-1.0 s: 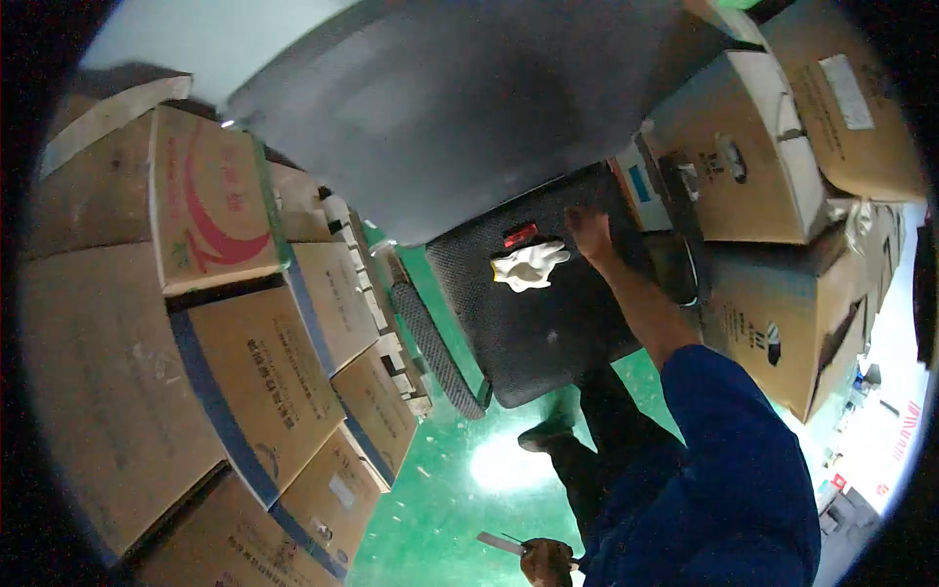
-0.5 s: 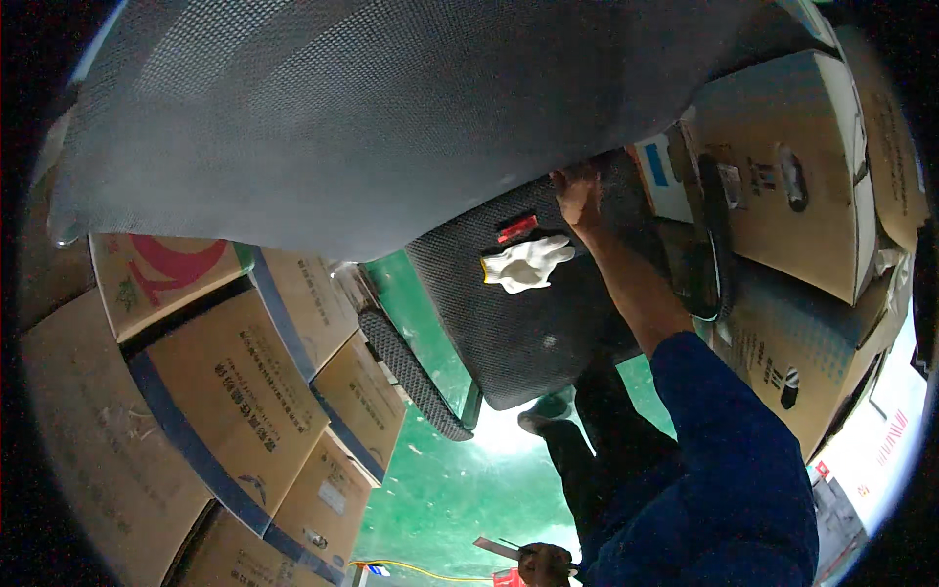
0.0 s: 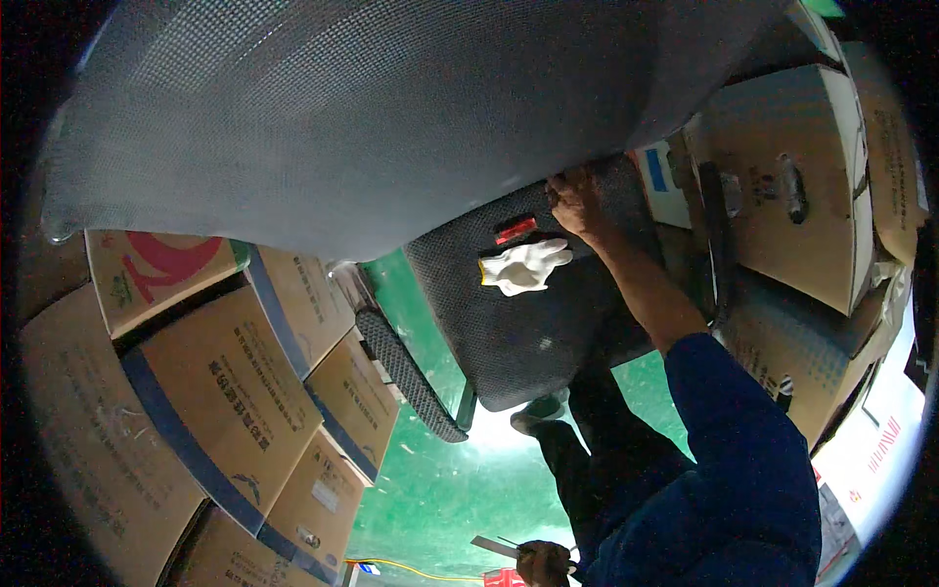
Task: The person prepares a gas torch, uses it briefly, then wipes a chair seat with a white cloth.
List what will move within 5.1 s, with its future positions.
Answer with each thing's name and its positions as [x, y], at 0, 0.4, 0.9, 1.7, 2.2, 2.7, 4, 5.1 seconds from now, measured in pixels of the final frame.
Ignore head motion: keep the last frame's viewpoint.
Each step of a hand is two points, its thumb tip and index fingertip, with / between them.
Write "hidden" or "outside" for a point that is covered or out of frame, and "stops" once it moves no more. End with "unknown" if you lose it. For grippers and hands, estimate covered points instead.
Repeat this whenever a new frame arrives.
white work glove with yellow cuff: [524, 267] [515, 268] [515, 235] [505, 203] [513, 251] [533, 188] hidden hidden
metal scraper with wooden handle: [503, 549] [501, 551] [493, 557] [504, 551] [499, 547] [499, 547] outside hidden
left hand: [542, 542]/[535, 549] [533, 544]/[529, 550] [526, 552]/[530, 559] [539, 546]/[531, 542] [535, 543]/[528, 539] [534, 545]/[534, 543] outside outside
right hand: [558, 186]/[551, 167] [532, 271]/[543, 228] [525, 224]/[531, 213] [526, 224]/[525, 197] [536, 244]/[531, 224] [516, 238]/[525, 195] outside [419, 586]/[415, 582]

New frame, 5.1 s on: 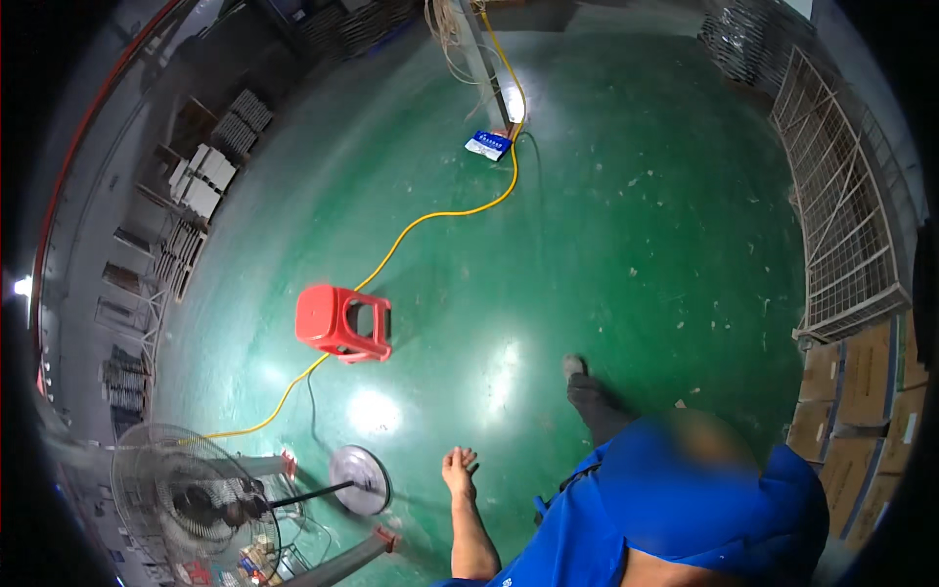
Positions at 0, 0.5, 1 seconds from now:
metal scraper with wooden handle: hidden [555, 190] [531, 153]
left hand: [463, 448]/[466, 447] [482, 392]/[487, 402] [412, 166]/[418, 174]
right hand: [687, 442]/[695, 441] [560, 216]/[571, 216] [526, 167]/[534, 165]

